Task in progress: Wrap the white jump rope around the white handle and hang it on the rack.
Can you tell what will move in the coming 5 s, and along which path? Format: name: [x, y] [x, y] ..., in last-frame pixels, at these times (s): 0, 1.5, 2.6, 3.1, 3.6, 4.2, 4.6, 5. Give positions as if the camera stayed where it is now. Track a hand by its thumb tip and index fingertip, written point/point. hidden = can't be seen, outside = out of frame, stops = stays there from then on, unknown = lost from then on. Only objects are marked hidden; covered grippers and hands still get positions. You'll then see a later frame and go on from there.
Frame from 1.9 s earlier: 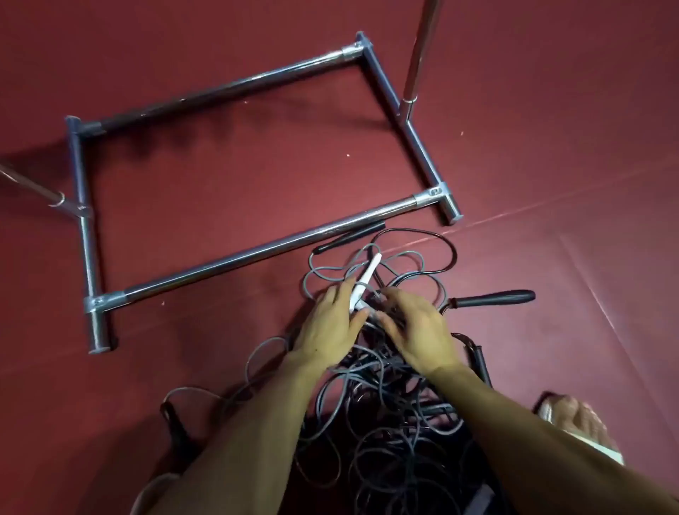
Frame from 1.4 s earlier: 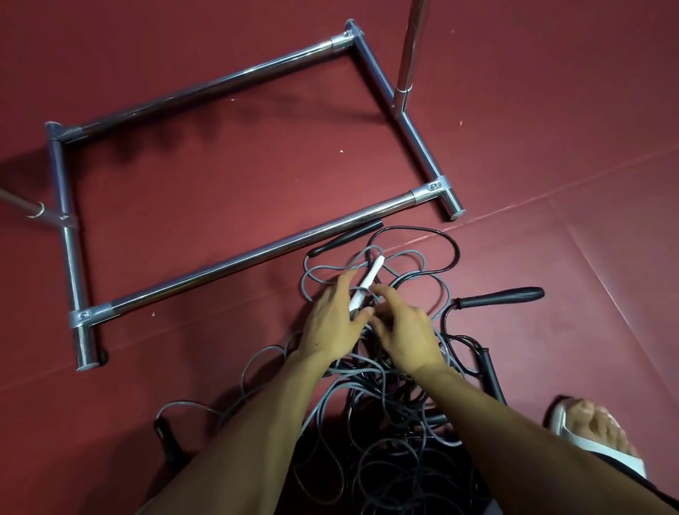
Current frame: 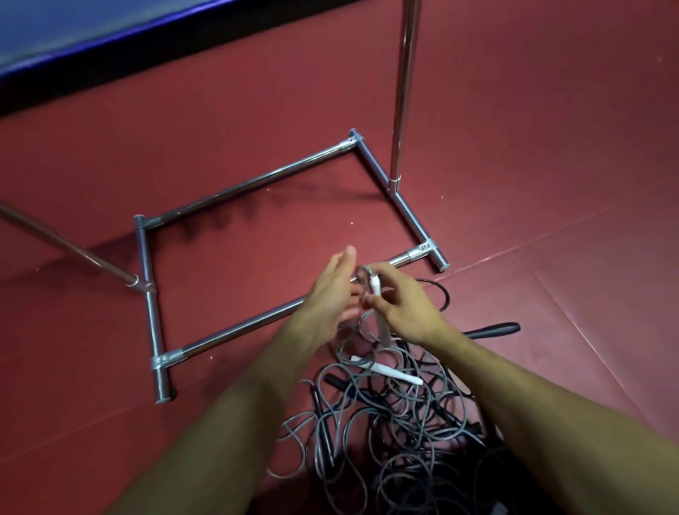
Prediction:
white-handled jump rope with gray cord: [377, 297] [293, 316] [307, 363] [336, 368] [304, 389] [363, 384] [382, 344] [384, 362]
left hand: [358, 250]/[366, 252] [279, 217]/[277, 194] outside [303, 318]/[323, 340] [199, 250]/[228, 261] [309, 343]/[335, 358] [384, 361]/[388, 360] [389, 369]/[386, 359]
right hand: [364, 297]/[356, 275] [283, 272]/[279, 291] [281, 319]/[302, 373] [309, 265]/[292, 309] [320, 242]/[282, 280] [345, 204]/[330, 250] [392, 243]/[380, 266] [416, 257]/[400, 272]

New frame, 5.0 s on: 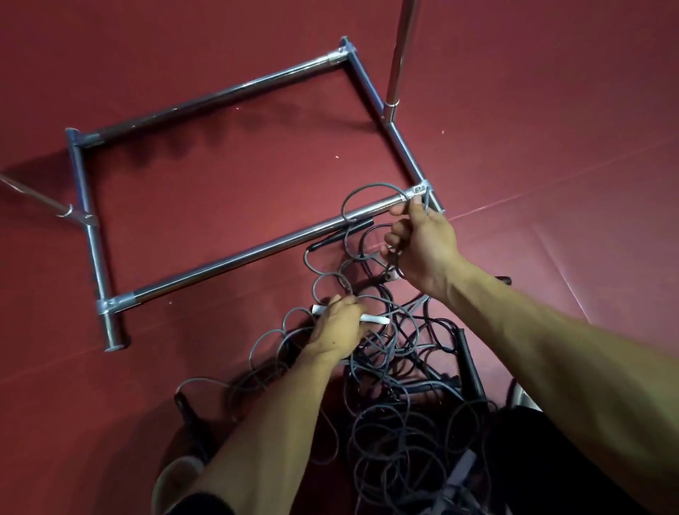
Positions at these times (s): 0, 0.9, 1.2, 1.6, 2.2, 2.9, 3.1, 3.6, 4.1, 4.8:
white-handled jump rope with gray cord: [366, 314] [93, 233] hidden hidden hidden hidden hidden hidden hidden hidden
left hand: [370, 321]/[367, 311] [175, 150]/[120, 97] unknown

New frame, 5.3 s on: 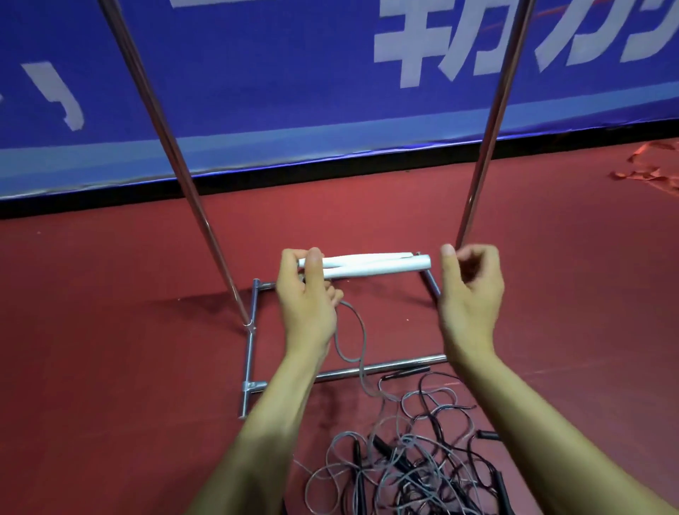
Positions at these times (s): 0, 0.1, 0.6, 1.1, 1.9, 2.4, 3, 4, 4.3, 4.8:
white-handled jump rope with gray cord: [361, 265] [367, 259] [370, 264] [376, 300] [424, 321] [427, 309] [391, 262] [373, 306] [383, 328] [399, 329]
left hand: [312, 249]/[315, 266] [320, 247]/[325, 261] [338, 259]/[340, 268] [370, 286]/[371, 295] [403, 276]/[394, 287] [399, 264]/[394, 272] [350, 251]/[351, 256] [357, 289]/[352, 294] [370, 301]/[369, 306] [380, 293]/[378, 296]
right hand: [441, 245]/[446, 259] [402, 277]/[390, 294] [357, 306]/[363, 329] [380, 288]/[384, 293] [401, 292]/[383, 302] [400, 276]/[399, 284] [370, 287]/[364, 277] [371, 318]/[376, 306] [385, 311]/[378, 309] [394, 298]/[391, 298]

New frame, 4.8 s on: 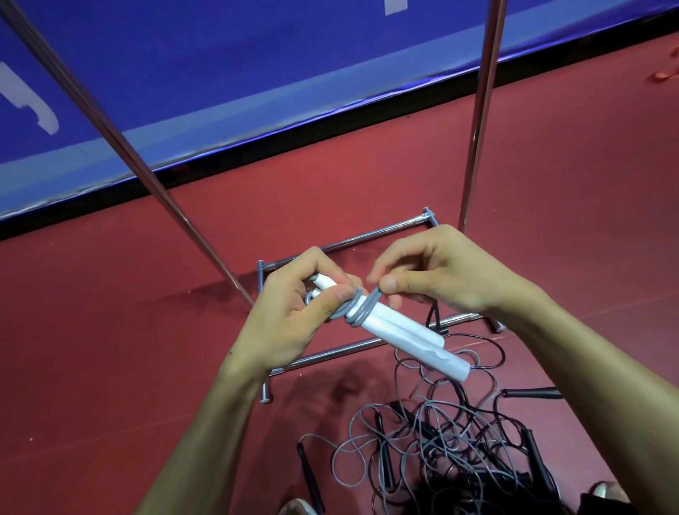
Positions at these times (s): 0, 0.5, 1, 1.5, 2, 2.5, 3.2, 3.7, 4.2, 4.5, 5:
white-handled jump rope with gray cord: [382, 322] [389, 327] [340, 228] [342, 260] [355, 283] [370, 313] [377, 311] [353, 270] [311, 250] [306, 246] [325, 256]
left hand: [352, 283]/[350, 287] [354, 272]/[345, 278] [294, 235]/[298, 247] [303, 252]/[301, 258] [328, 272]/[325, 276] [344, 285]/[343, 290] [340, 264]/[335, 280] [320, 241]/[309, 264] [262, 247]/[266, 257] [257, 243]/[261, 254] [281, 246]/[283, 253]
right hand: [376, 283]/[371, 284] [378, 278]/[389, 268] [360, 256]/[383, 269] [354, 271]/[352, 302] [353, 282]/[361, 282] [368, 303]/[378, 297] [380, 286]/[384, 291] [367, 275]/[367, 284] [337, 281]/[346, 306] [353, 280]/[355, 301] [347, 288]/[360, 292]

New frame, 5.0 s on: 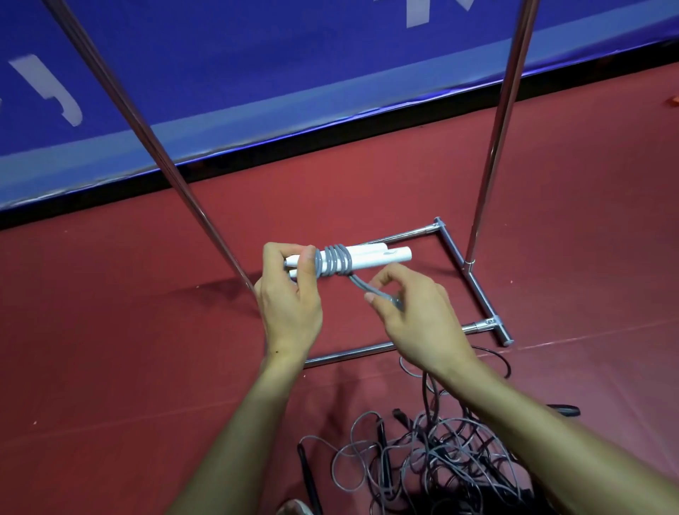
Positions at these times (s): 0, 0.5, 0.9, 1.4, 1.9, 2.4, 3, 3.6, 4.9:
white-handled jump rope with gray cord: [346, 259] [353, 277] [368, 303] [372, 317] [375, 323] [382, 313] [390, 310] [369, 274] [343, 255]
left hand: [304, 248]/[305, 254] [317, 260]/[314, 265] [343, 278]/[337, 286] [342, 282]/[342, 292] [337, 272]/[341, 285] [347, 263]/[347, 275] [343, 250]/[341, 266] [315, 242]/[318, 262] [287, 226]/[291, 244]
right hand: [365, 292]/[378, 296] [371, 281]/[368, 279] [395, 317]/[385, 307] [388, 312]/[386, 313] [381, 301]/[383, 307] [400, 301]/[392, 302] [404, 283]/[403, 279] [386, 277]/[399, 277] [371, 290]/[363, 304]

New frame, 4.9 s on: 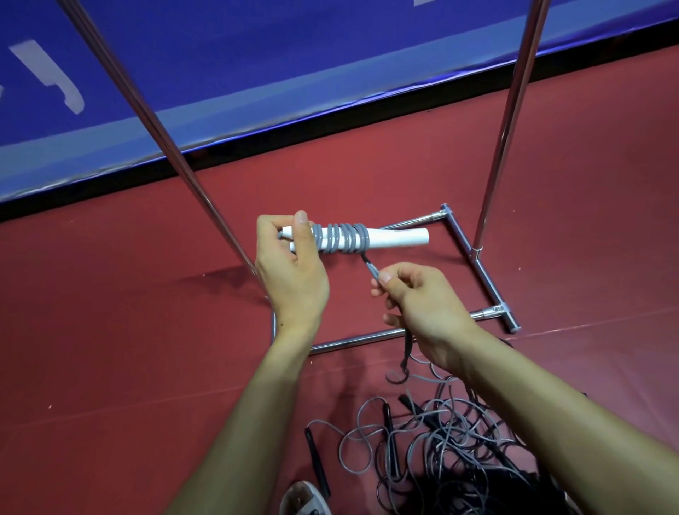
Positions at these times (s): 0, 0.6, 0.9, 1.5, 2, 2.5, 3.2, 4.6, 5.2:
white-handled jump rope with gray cord: [352, 238] [350, 240] [351, 240] [356, 251] [344, 246] [361, 262] [370, 285] [359, 295] [357, 295]
left hand: [295, 208]/[299, 226] [290, 210]/[296, 225] [300, 210]/[302, 224] [312, 221]/[310, 233] [296, 215]/[294, 228] [323, 227]/[321, 236] [335, 222]/[325, 238] [319, 228]/[312, 245] [318, 230]/[309, 246]
right hand: [380, 274]/[373, 288] [367, 273]/[382, 277] [380, 267]/[377, 291] [379, 295]/[375, 307] [377, 272]/[369, 299] [382, 270]/[393, 281] [400, 302]/[406, 293] [403, 291]/[397, 297] [414, 297]/[412, 298]

